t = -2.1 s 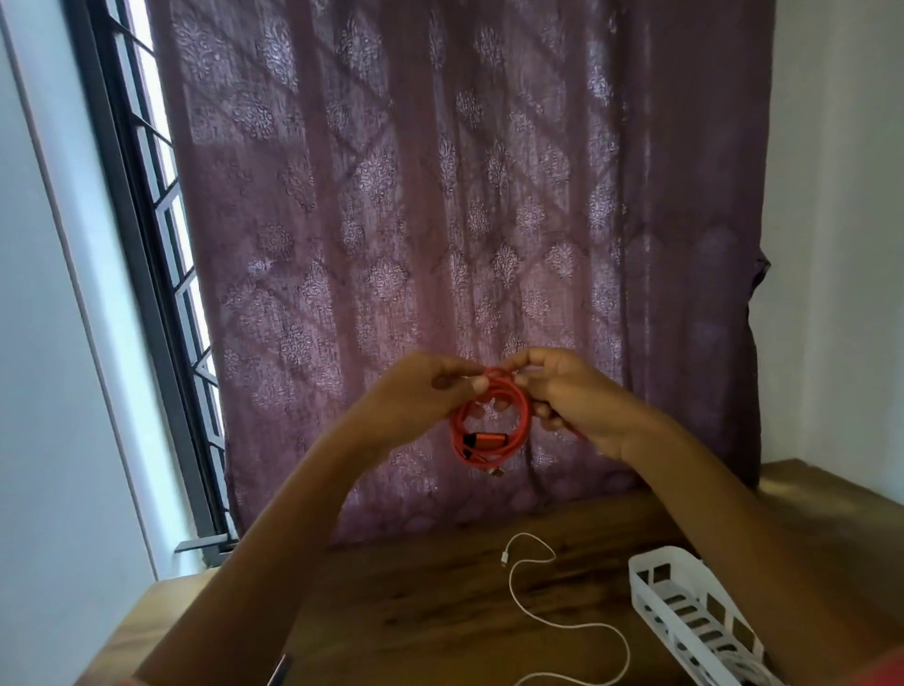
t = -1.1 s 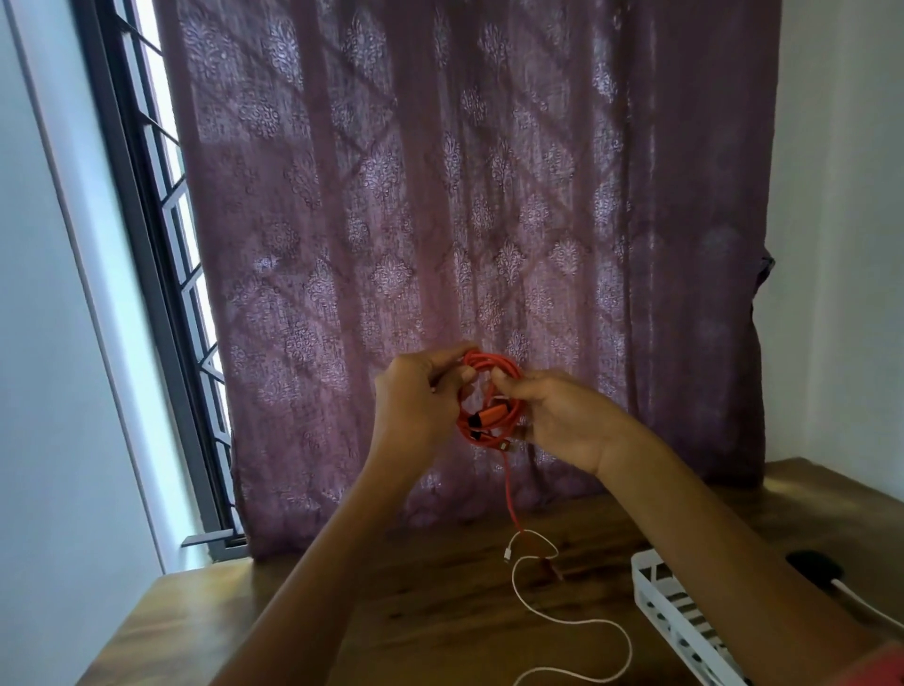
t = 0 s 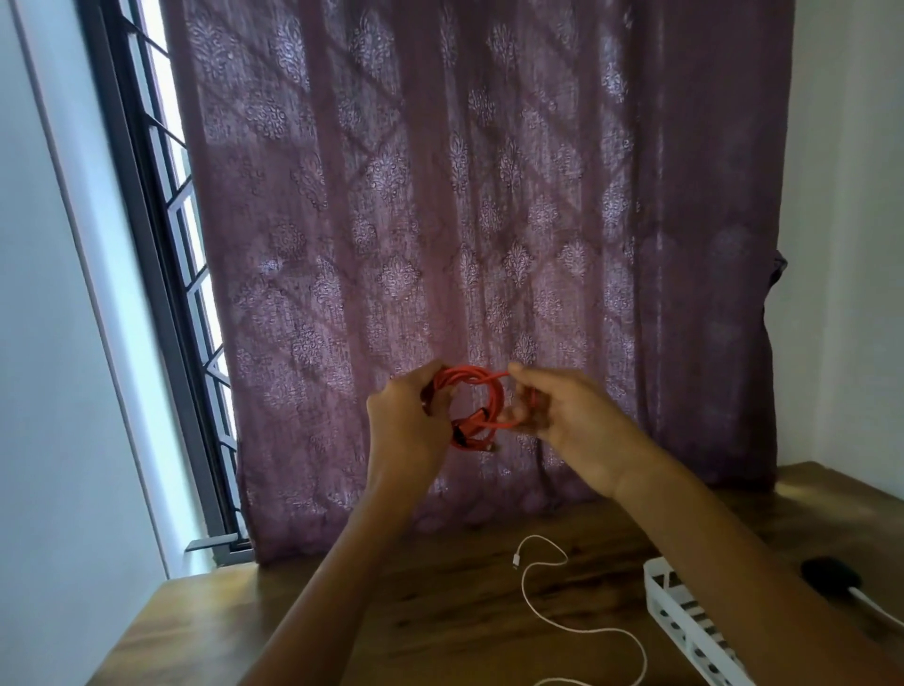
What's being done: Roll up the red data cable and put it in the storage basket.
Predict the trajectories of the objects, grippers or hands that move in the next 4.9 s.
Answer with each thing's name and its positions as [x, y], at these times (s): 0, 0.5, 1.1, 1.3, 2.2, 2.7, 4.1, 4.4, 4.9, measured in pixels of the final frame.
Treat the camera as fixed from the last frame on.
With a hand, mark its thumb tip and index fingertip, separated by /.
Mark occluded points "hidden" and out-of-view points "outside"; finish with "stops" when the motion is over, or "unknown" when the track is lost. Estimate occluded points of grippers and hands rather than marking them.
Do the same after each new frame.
red data cable: [469, 406] [478, 392] [504, 439] [501, 438] [504, 447] [499, 422] [475, 401] [467, 395] [449, 401]
left hand: [444, 382]/[458, 368] [467, 384]/[470, 360] [495, 393]/[499, 385] [483, 406]/[493, 406] [480, 443]/[502, 386] [469, 424]/[486, 380] [449, 410]/[448, 378] [438, 405]/[435, 371] [423, 412]/[422, 382]
right hand: [510, 366]/[509, 389] [519, 376]/[518, 373] [515, 399]/[496, 396] [513, 392]/[509, 383] [497, 388]/[494, 391] [506, 390]/[501, 383] [490, 407]/[513, 377] [486, 400]/[477, 414] [501, 383]/[500, 393]

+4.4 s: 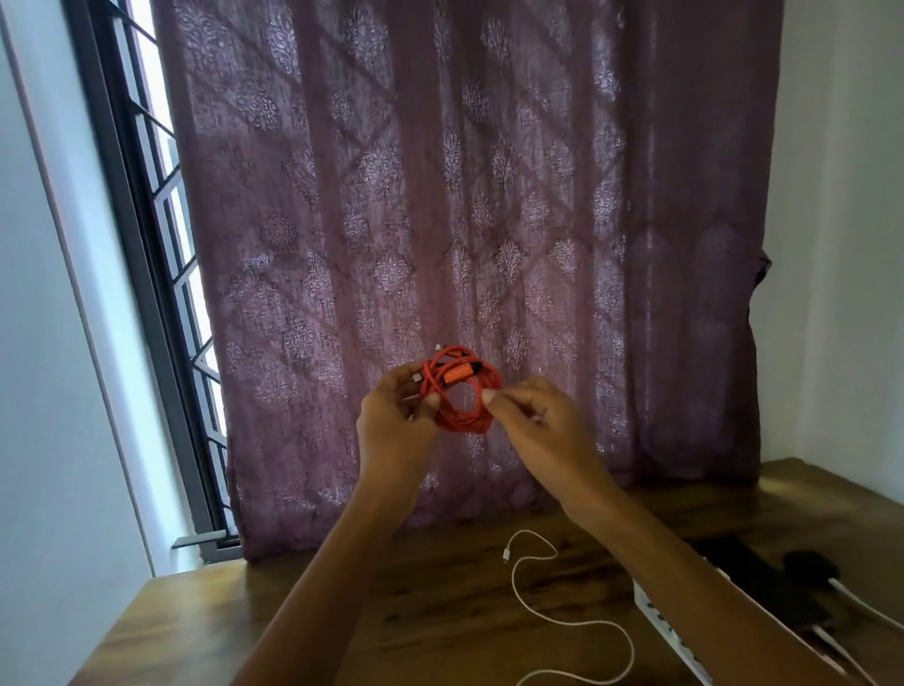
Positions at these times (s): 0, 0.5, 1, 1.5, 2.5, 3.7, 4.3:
red data cable: [460, 389] [441, 395] [481, 445] [487, 444] [496, 439] [482, 416] [468, 423]
left hand: [432, 399]/[429, 365] [416, 406]/[416, 376] [463, 420]/[470, 380] [472, 420]/[479, 413] [477, 420]/[482, 408] [481, 409]/[475, 390] [453, 405]/[449, 390]
right hand: [480, 394]/[471, 408] [495, 377]/[494, 387] [497, 392]/[479, 402] [500, 400]/[493, 394] [485, 435]/[473, 428] [487, 415]/[504, 410] [507, 426]/[508, 422]

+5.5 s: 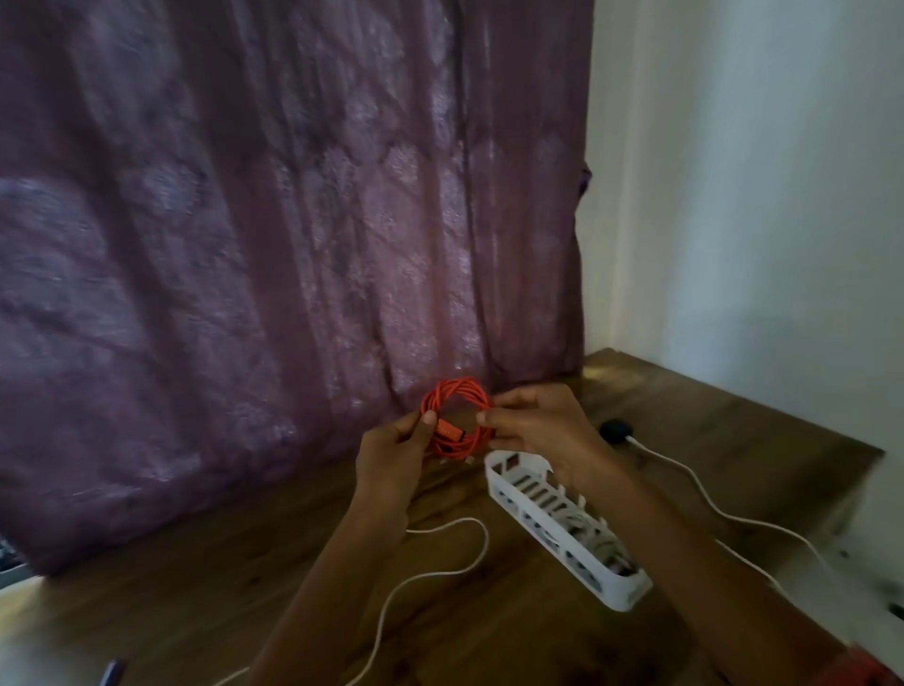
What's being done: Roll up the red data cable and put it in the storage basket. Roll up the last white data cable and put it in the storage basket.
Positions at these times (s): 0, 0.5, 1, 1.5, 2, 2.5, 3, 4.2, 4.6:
red data cable: [456, 419] [554, 458] [535, 488] [546, 509] [544, 501] stops
white data cable: [438, 573] [438, 573] [438, 573] [438, 573] [438, 573] [438, 573] [310, 605] [266, 353] [322, 294]
left hand: [433, 412]/[449, 415] [535, 463]/[523, 456] [535, 481]/[516, 462] [536, 482]/[513, 463] [516, 496]/[493, 472] [344, 616]/[316, 586] outside [311, 334]/[322, 318] [356, 330]/[393, 324]
right hand: [473, 417]/[483, 409] [565, 458]/[575, 455] [533, 473]/[539, 468] [550, 503]/[552, 492] [541, 479]/[540, 468] [366, 563]/[364, 561] outside/[215, 676] [349, 405]/[338, 396] [363, 297]/[364, 292]

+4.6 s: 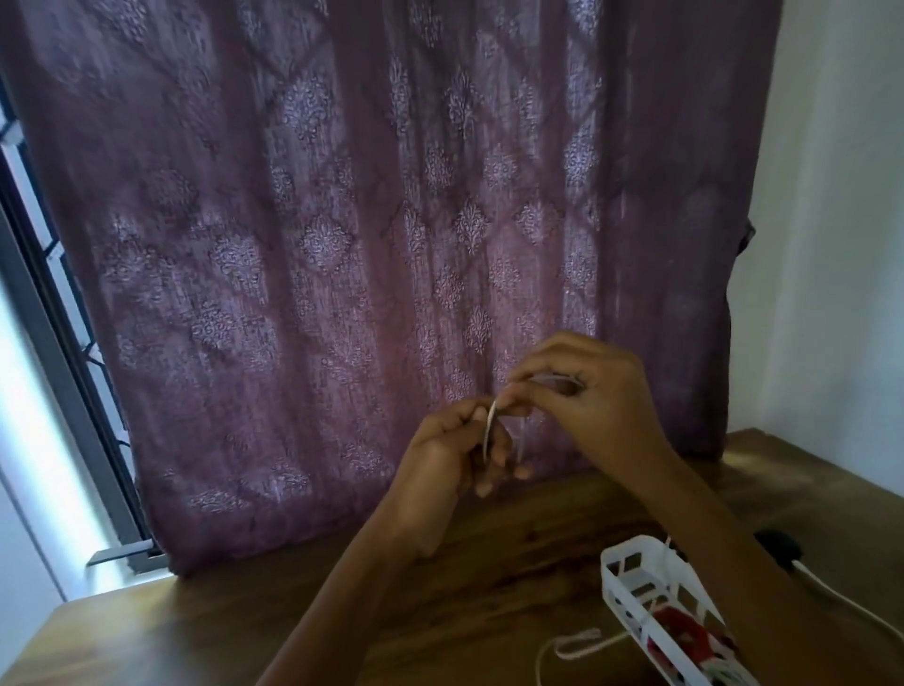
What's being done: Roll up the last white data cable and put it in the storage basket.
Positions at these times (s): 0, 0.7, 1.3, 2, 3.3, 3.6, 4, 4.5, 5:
white data cable: [490, 421] [463, 386] [448, 382] [469, 369] [484, 379] [440, 360] [426, 374] [502, 392] [448, 377]
left hand: [486, 412]/[528, 411] [449, 354]/[471, 333] [464, 395]/[475, 382] [447, 347]/[483, 335] [462, 353]/[503, 352] [432, 349]/[453, 330] [450, 389]/[465, 383] [481, 372]/[529, 377] [427, 358]/[462, 346]
right hand: [501, 381]/[502, 375] [479, 432]/[468, 430] [505, 410]/[470, 399] [513, 370]/[497, 380] [503, 352]/[500, 380] [488, 420]/[472, 443] [489, 441]/[472, 432] [506, 345]/[492, 342] [480, 417]/[461, 407]

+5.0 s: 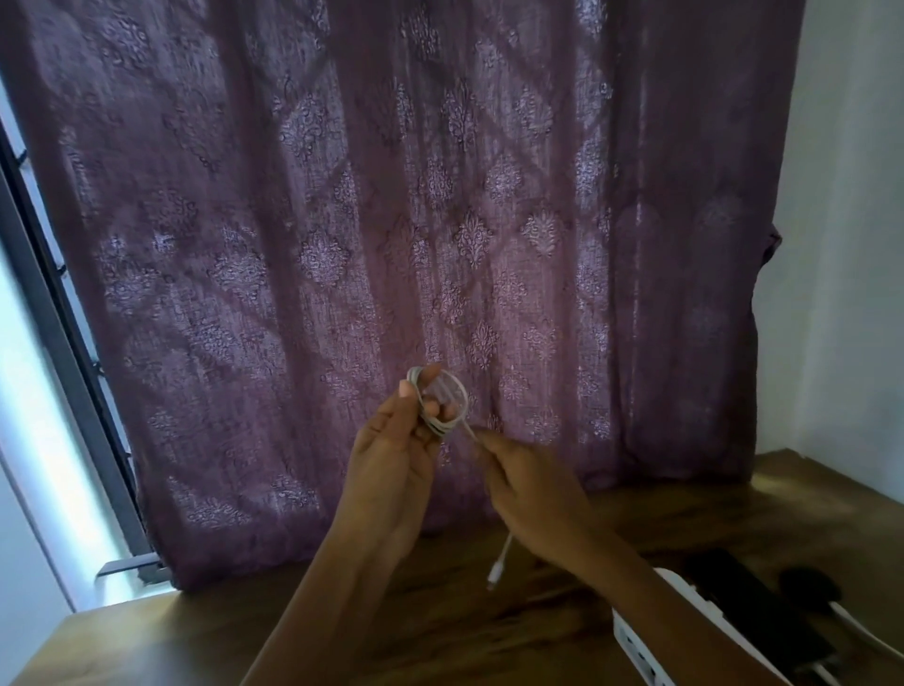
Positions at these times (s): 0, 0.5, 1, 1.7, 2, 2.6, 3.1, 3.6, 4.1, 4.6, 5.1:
white data cable: [438, 400] [448, 422] [475, 447] [472, 479] [476, 498] [475, 487] [478, 491] [477, 492] [467, 470] [467, 482] [474, 489]
left hand: [411, 382]/[448, 369] [411, 411]/[450, 405] [439, 444]/[460, 449] [456, 426]/[488, 459] [454, 437]/[466, 475] [449, 431]/[476, 459] [449, 443]/[473, 468] [448, 451]/[479, 471] [425, 435]/[455, 461] [428, 452]/[460, 469] [447, 466]/[480, 477]
right hand: [470, 444]/[453, 432] [457, 443]/[441, 457] [494, 442]/[485, 455] [485, 458]/[474, 461] [492, 469]/[482, 443] [478, 437]/[478, 466] [483, 484]/[480, 458] [488, 467]/[496, 457] [500, 458]/[495, 474] [527, 469]/[506, 473] [501, 468]/[480, 479]

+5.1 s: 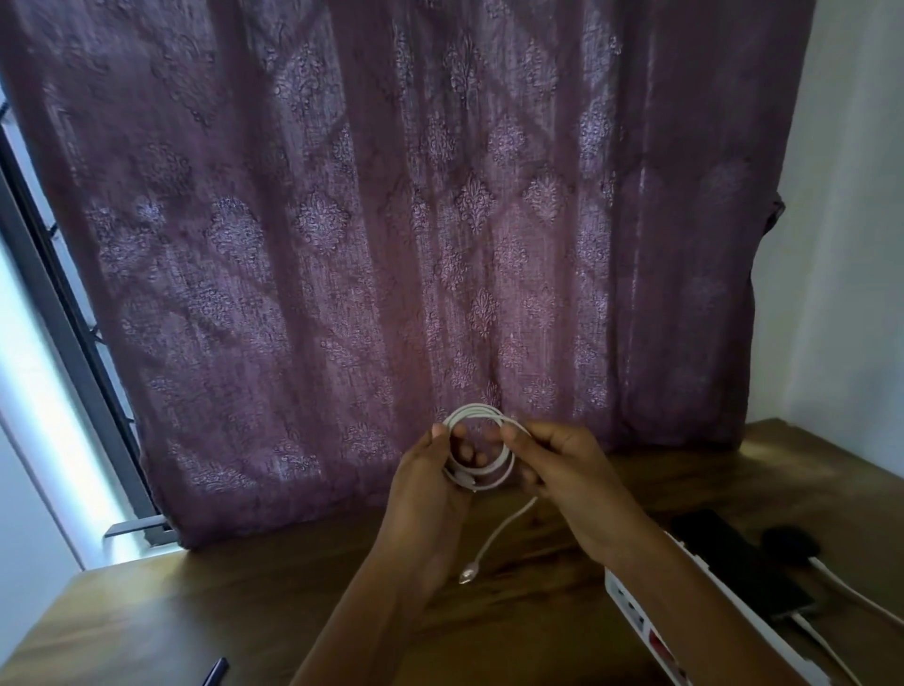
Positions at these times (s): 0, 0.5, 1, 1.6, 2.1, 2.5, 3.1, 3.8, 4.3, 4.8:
white data cable: [477, 446] [497, 481] [518, 457] [515, 466] [515, 457] [512, 451] [514, 456] [511, 457] [512, 469] [525, 504]
left hand: [451, 425]/[483, 433] [497, 441]/[513, 431] [491, 429]/[510, 420] [485, 439]/[499, 422] [481, 435]/[492, 420] [474, 430]/[478, 413] [484, 437]/[495, 418] [477, 433]/[484, 415] [481, 465]/[491, 453] [507, 461]/[536, 452]
right hand: [503, 426]/[483, 437] [507, 450]/[503, 450] [523, 432]/[509, 424] [523, 451]/[506, 444] [517, 470]/[525, 411] [526, 451]/[551, 451] [527, 435]/[549, 465] [540, 427]/[535, 444] [540, 449]/[539, 440] [539, 445]/[536, 446]

